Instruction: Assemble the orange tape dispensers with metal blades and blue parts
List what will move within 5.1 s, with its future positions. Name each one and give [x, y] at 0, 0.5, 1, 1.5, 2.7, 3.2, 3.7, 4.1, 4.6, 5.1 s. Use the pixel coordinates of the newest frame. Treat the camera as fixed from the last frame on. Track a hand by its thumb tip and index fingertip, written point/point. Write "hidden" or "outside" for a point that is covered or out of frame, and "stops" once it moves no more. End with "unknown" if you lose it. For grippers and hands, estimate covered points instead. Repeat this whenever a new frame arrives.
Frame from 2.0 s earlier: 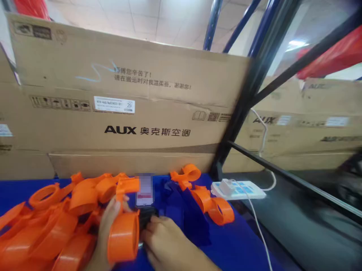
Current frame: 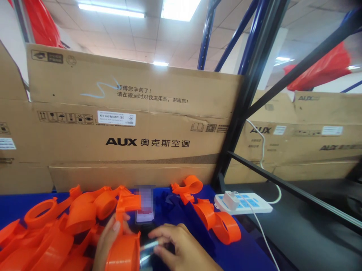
orange tape dispenser frame: [124, 239] [134, 242] [136, 244] [133, 249] [134, 259] [129, 267] [126, 261] [124, 256] [126, 257] [133, 240]
silver metal roller: [149, 245] [164, 207] [163, 208] [163, 211] [153, 204] [145, 206] [139, 203] [134, 202] [135, 203] [137, 193]
black plastic roller: hidden hidden hidden hidden hidden hidden hidden hidden [149, 231] [153, 190]
left hand: [122, 217]/[126, 222] [133, 225]/[133, 228] [135, 228]/[137, 228] [134, 227]/[135, 235] [136, 223]/[137, 215] [135, 223]/[134, 241] unknown
right hand: [158, 246]/[150, 240] [165, 209]/[163, 208] [164, 210]/[164, 216] [164, 213]/[165, 218] [167, 212]/[162, 199] [161, 221]/[154, 204] [151, 246]/[147, 237] [150, 242]/[148, 237] [150, 238]/[148, 232] [158, 200]/[156, 192]

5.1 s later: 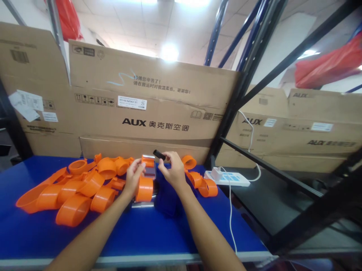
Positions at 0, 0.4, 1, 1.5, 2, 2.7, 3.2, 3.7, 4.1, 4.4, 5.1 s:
orange tape dispenser frame: [145, 183] [148, 191] [146, 193] [147, 196] [141, 196] [142, 196] [143, 196] [146, 195] [150, 197] [146, 200] [143, 199]
silver metal roller: [148, 157] [147, 162] [145, 164] hidden hidden hidden hidden hidden hidden hidden hidden
black plastic roller: [159, 155] [154, 163] [152, 165] [149, 168] [145, 169] [145, 169] [146, 170] [146, 168] [144, 170] [148, 173] [148, 172]
small blue plastic part: hidden hidden hidden hidden hidden [162, 177] [162, 165] [155, 167] [153, 168] [156, 176] [153, 177]
left hand: [145, 162]/[145, 162] [148, 170]/[148, 165] [146, 171]/[146, 166] [147, 171]/[148, 168] [143, 169]/[141, 173] [143, 169]/[141, 173] [144, 169]/[143, 172] [144, 168]/[145, 169] [148, 173]/[147, 169] [151, 177]/[150, 166] [149, 176]/[148, 168]
right hand: [163, 161]/[162, 156] [160, 170]/[157, 162] [159, 170]/[156, 162] [154, 174]/[151, 165] [162, 171]/[161, 167] [161, 180]/[160, 179] [165, 165]/[163, 159] [156, 171]/[155, 162] [155, 174]/[154, 174] [158, 179]/[160, 181] [155, 179]/[158, 183]

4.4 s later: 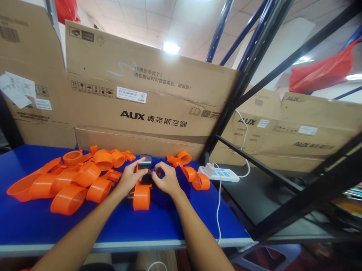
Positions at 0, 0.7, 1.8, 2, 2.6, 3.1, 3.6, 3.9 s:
orange tape dispenser frame: [142, 190] [138, 190] [138, 191] [138, 191] [137, 193] [136, 197] stops
small blue plastic part: [153, 168] [150, 169] [149, 171] [149, 171] [151, 168] [152, 174] [151, 176] [152, 173]
left hand: [147, 169]/[146, 159] [145, 168]/[145, 161] [145, 170]/[146, 162] [145, 169]/[146, 161] [146, 171]/[143, 154] [150, 172]/[138, 152] [150, 174]/[142, 153] [151, 173]/[145, 154]
right hand: [154, 171]/[156, 173] [151, 171]/[155, 174] [149, 173]/[153, 176] [149, 173]/[152, 176] [154, 165]/[151, 164] [154, 169]/[146, 158] [155, 173]/[151, 166] [156, 171]/[149, 164]

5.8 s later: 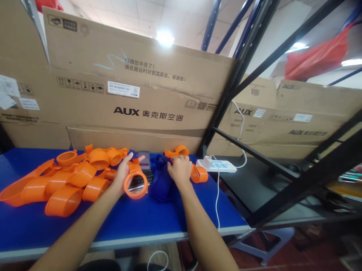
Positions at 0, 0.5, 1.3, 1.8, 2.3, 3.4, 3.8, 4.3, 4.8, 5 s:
orange tape dispenser frame: hidden [137, 180] [149, 181] [150, 169] [151, 169] [143, 159] [142, 158] [151, 167] [145, 169] [144, 165]
blue plastic side plate: hidden [173, 156] [147, 158] [156, 159] [155, 160] [151, 165] [151, 165] [151, 153] [152, 157] [150, 156]
right hand: [170, 161]/[171, 160] [174, 154]/[173, 152] [149, 166]/[144, 157] [154, 164]/[153, 155] [153, 164]/[151, 156] [150, 171]/[152, 158] [149, 172]/[151, 158] [158, 156]/[156, 158] [156, 156]/[149, 166] [151, 161]/[149, 153]

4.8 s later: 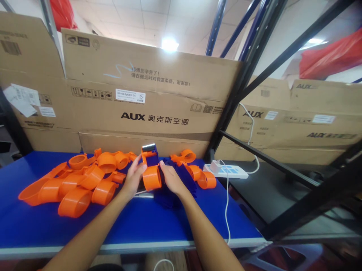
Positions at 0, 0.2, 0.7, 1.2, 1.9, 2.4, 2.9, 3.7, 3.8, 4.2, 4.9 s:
orange tape dispenser frame: [151, 173] [150, 169] [153, 167] [150, 162] [131, 157] [125, 167] [131, 168] [121, 170] [121, 170] [123, 167] [123, 167]
orange tape dispenser frame: [123, 160] [123, 160] [123, 160] [125, 160] [122, 143] [133, 148] [137, 150] [137, 151] [138, 150] [135, 145] [156, 165]
left hand: [146, 164]/[143, 153] [144, 160]/[142, 152] [144, 159]/[144, 154] [134, 157]/[128, 155] [127, 140]/[121, 136] [137, 146]/[131, 146] [139, 148]/[134, 147] [141, 150]/[136, 148] [141, 149]/[136, 148] [137, 143]/[133, 139] [148, 156]/[153, 156]
right hand: [161, 161]/[155, 171] [157, 166]/[155, 158] [160, 159]/[155, 163] [159, 154]/[149, 163] [138, 150]/[133, 161] [134, 158]/[134, 161] [136, 162]/[136, 163] [125, 173]/[127, 170] [124, 172]/[126, 170] [150, 149]/[146, 150] [163, 149]/[162, 150]

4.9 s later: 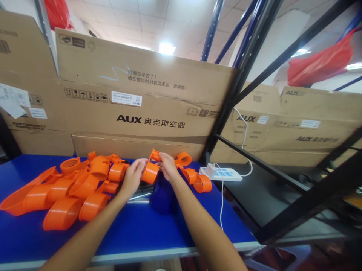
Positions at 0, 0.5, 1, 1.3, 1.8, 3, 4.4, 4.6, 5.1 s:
orange tape dispenser frame: [151, 169] [151, 170] [146, 176] [135, 171] [134, 175] [135, 175] stops
left hand: [143, 160]/[148, 160] [126, 161]/[129, 161] [144, 164]/[148, 164] [134, 161]/[134, 160] [132, 161]/[134, 166] [134, 163]/[135, 168] stops
right hand: [158, 152]/[157, 153] [158, 153]/[157, 155] [153, 156]/[151, 157] [154, 164]/[154, 164] [143, 197]/[146, 194] [143, 201]/[144, 200] [144, 198]/[145, 196] [145, 196]/[145, 195] [143, 200]/[143, 198]

